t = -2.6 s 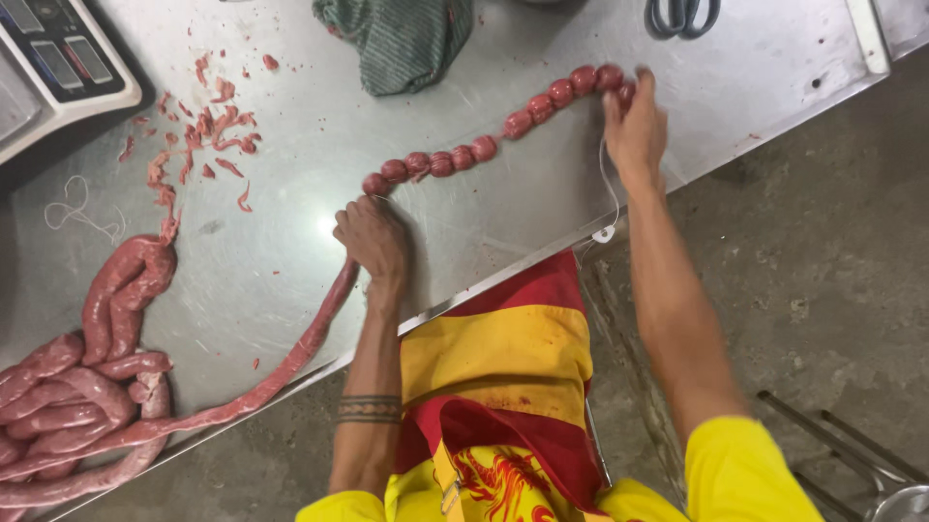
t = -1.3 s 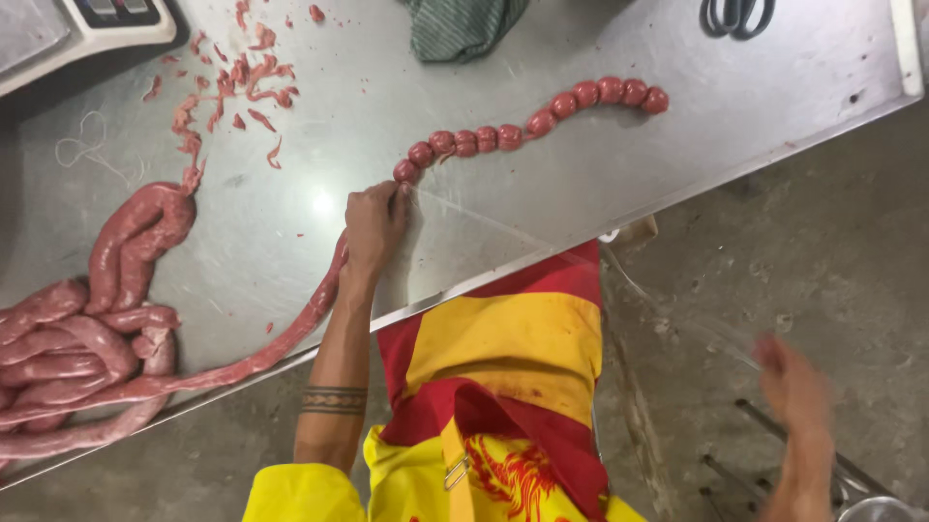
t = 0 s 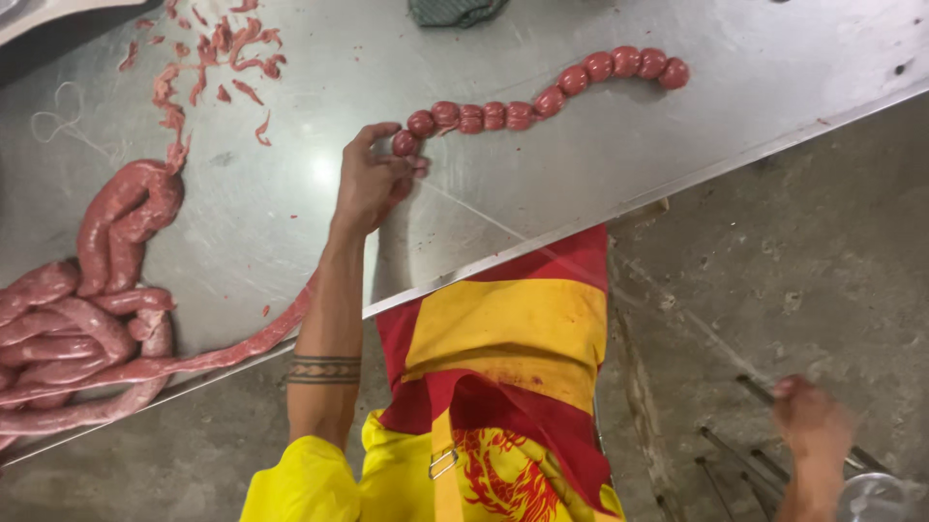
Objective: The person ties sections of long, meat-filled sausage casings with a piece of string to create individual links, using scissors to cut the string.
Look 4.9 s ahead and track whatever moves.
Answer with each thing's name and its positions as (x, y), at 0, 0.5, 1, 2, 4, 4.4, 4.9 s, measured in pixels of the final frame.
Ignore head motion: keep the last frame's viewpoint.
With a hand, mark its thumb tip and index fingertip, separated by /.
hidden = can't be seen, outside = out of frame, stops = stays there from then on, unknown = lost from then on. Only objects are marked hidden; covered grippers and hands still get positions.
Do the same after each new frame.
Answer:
chain of tied sausage links: (534, 112) (548, 117) (541, 109) (481, 137) hidden (19, 172) hidden
long meat-filled sausage casing: (287, 322) (326, 280) (275, 333) (251, 343) (340, 319) (340, 319) (328, 333)
white string: (581, 273) (555, 277) (582, 214) (518, 205) (518, 205) (459, 181) (471, 223)
dark-handled scissors: outside outside outside (367, 263) outside hidden hidden
left hand: (406, 160)/(400, 126) (398, 180)/(368, 163) (378, 206)/(381, 222) (339, 228)/(336, 235) unknown
right hand: (773, 374)/(777, 370) (825, 148)/(866, 120) (763, 49)/(775, 53) (422, 268)/(410, 285) (704, 226)/(718, 216) (531, 238)/(527, 223) (309, 258)/(275, 233)

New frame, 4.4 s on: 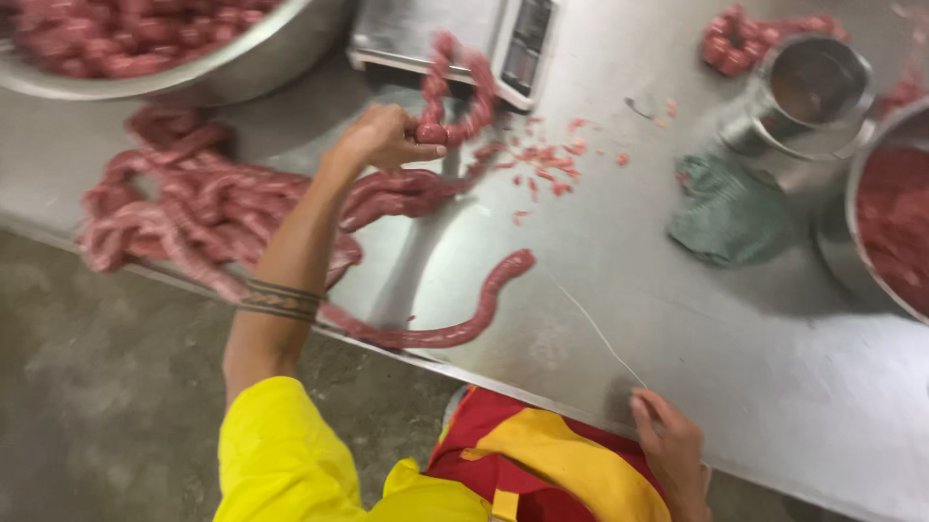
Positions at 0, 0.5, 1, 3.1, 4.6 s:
long meat-filled sausage casing: (467, 331) (437, 329) (432, 323) (623, 277) (568, 351)
white string: (595, 328) (625, 355) (590, 304) (760, 486) hidden
left hand: (427, 135)/(405, 125) (323, 133)/(308, 92) (411, 335)/(400, 326) unknown
right hand: (641, 406)/(644, 394) (490, 275)/(493, 242) (582, 334)/(588, 299) (839, 493)/(837, 488) (770, 422)/(769, 412)

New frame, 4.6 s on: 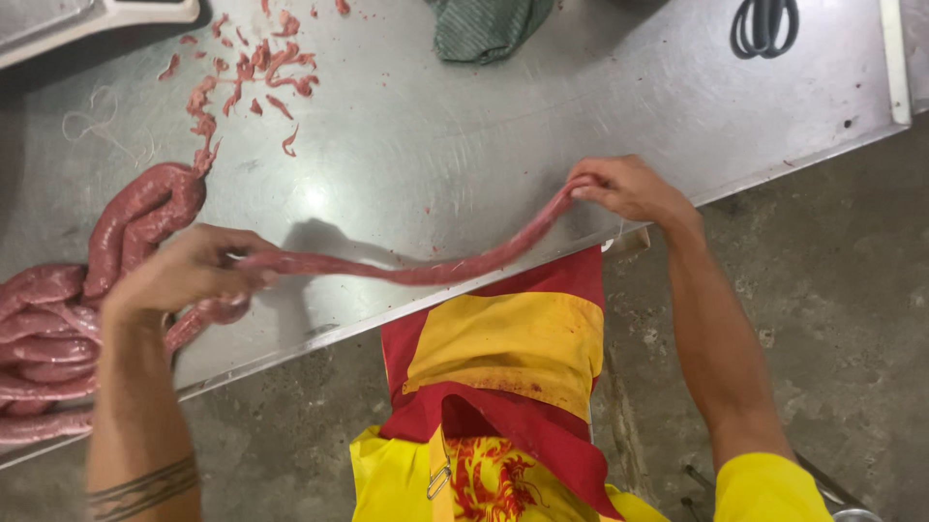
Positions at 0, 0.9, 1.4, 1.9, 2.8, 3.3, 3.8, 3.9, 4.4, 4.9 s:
long meat-filled sausage casing: (392, 274) (365, 132) (356, 125) (369, 122) (350, 130) (348, 133) (350, 152) (363, 219) (383, 218) (393, 215)
white string: hidden (531, 240) (539, 263) (560, 237) (552, 238) (562, 240) (580, 220) stops
left hand: (272, 283)/(278, 273) (527, 221)/(525, 202) (493, 219)/(493, 229) (481, 220)/(476, 218) (504, 223)/(500, 224) (470, 221)/(470, 212) (263, 230)/(243, 244) (237, 265)/(230, 272) (332, 306)/(280, 265) (338, 284)/(330, 276)
right hand: (576, 190)/(574, 180) (570, 267)/(558, 260) (603, 315)/(588, 306) (609, 305)/(597, 305) (616, 269)/(603, 268) (636, 266)/(630, 262) (496, 205)/(518, 181) (521, 191)/(527, 170) (552, 183)/(538, 147) (342, 251)/(333, 204)

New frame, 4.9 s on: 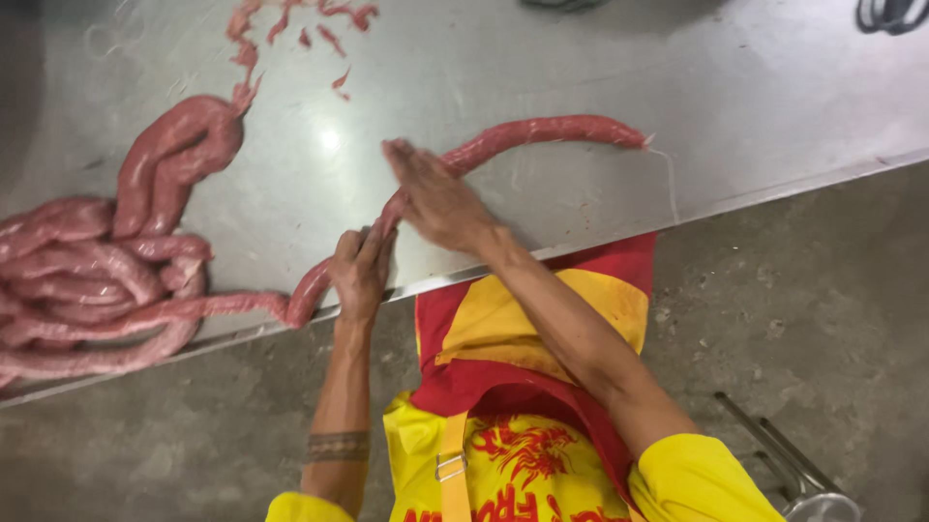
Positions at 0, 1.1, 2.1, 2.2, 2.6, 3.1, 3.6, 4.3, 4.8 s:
long meat-filled sausage casing: (453, 164) (471, 170) (462, 182) (464, 172) (458, 180) (423, 187) (430, 185) (423, 196) (414, 195)
white string: (671, 181) (671, 181) (700, 157) (686, 137) (654, 208) (675, 190) (597, 199) (643, 161) (612, 273)
left hand: (388, 233)/(381, 225) (616, 144)/(639, 118) (613, 113)/(634, 42) (618, 108)/(635, 40) (614, 93)/(621, 66) (584, 134)/(625, 120) (581, 110)/(582, 90) (552, 148)/(567, 86) (549, 134)/(561, 115)
right hand: (399, 199)/(395, 145) (695, 151)/(739, 111) (807, 131)/(813, 121) (722, 115)/(770, 75) (712, 334)/(699, 315) (820, 328)/(840, 310) (621, 288)/(632, 263) (710, 148)/(740, 128) (718, 400)/(708, 387)

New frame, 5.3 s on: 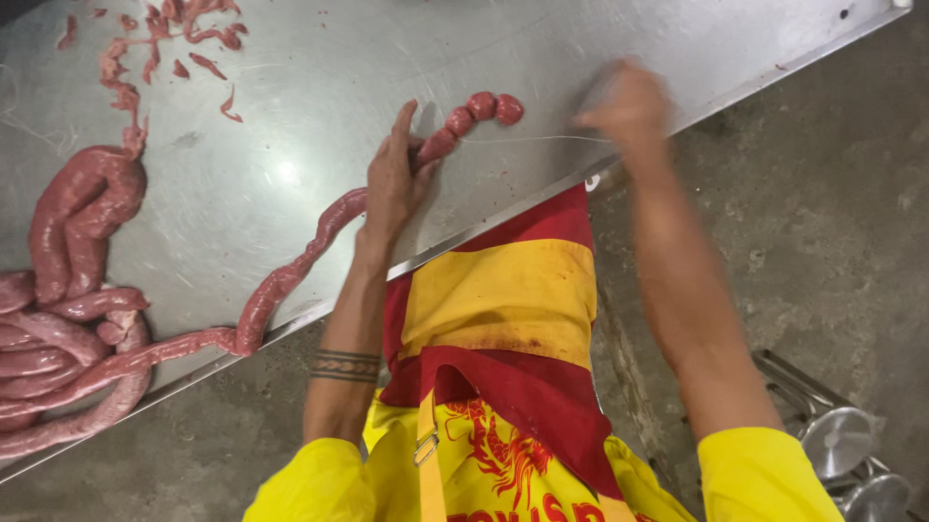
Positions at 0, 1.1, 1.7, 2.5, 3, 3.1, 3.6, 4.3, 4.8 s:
long meat-filled sausage casing: (331, 222) (309, 258) (311, 267) (330, 198) (330, 214) stops
white string: (537, 138) (531, 225) (509, 239) (564, 226) (536, 124) (546, 148) (588, 250) (509, 195) (574, 155)
left hand: (438, 164)/(416, 103) (411, 173)/(389, 125) (416, 220)/(432, 190) (449, 130)/(471, 107) (443, 148)/(408, 90) (443, 138)/(410, 92) (448, 164)/(457, 153) (432, 157)/(435, 158) (439, 166)/(439, 166)
right hand: (575, 127)/(593, 96) (446, 264)/(412, 203) (650, 275)/(646, 253) (673, 321)/(657, 319) (580, 44)/(584, 29) (457, 122)/(454, 92) (703, 346)/(698, 337) (585, 265)/(576, 220) (795, 169)/(821, 147)

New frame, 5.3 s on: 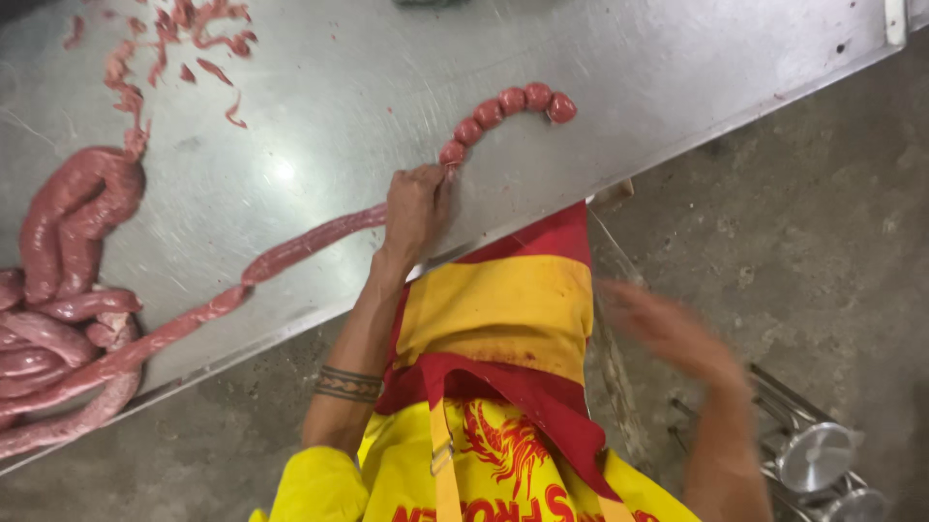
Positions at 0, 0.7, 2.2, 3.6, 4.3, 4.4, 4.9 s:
long meat-filled sausage casing: (331, 232) (337, 238) (320, 250) (342, 244) (336, 249) (344, 263) (372, 121)
white string: (563, 180) (539, 196) (620, 206) (622, 301) (508, 233) stops
left hand: (449, 181)/(448, 191) (452, 235)/(434, 176) (429, 208)/(411, 180) (440, 185)/(424, 158) (156, 369)/(84, 327) (150, 389)/(98, 324) (315, 251)/(258, 236)
right hand: (623, 335)/(605, 287) (590, 132)/(599, 86) (646, 233)/(657, 196) (742, 355)/(728, 347) (507, 118)/(507, 73) (536, 85)/(526, 50) (547, 46)/outside

